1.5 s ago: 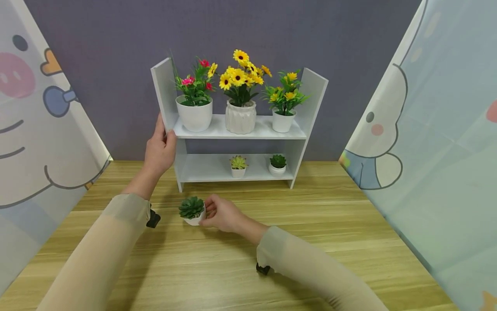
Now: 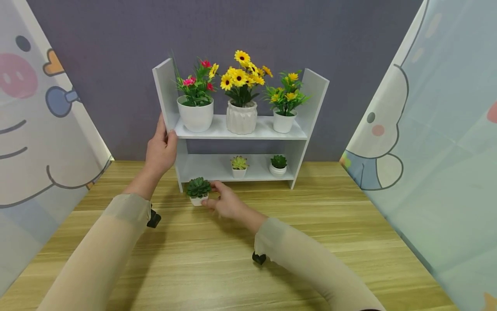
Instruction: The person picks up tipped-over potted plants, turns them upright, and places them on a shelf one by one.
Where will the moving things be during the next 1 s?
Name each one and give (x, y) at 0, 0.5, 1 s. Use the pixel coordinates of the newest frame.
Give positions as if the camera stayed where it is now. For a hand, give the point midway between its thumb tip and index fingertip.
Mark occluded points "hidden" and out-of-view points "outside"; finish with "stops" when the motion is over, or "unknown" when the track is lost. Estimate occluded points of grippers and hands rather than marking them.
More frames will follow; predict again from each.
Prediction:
dark green succulent in a white angular pot: (199, 192) (198, 177) (201, 169)
right hand: (200, 195) (201, 179) (203, 172)

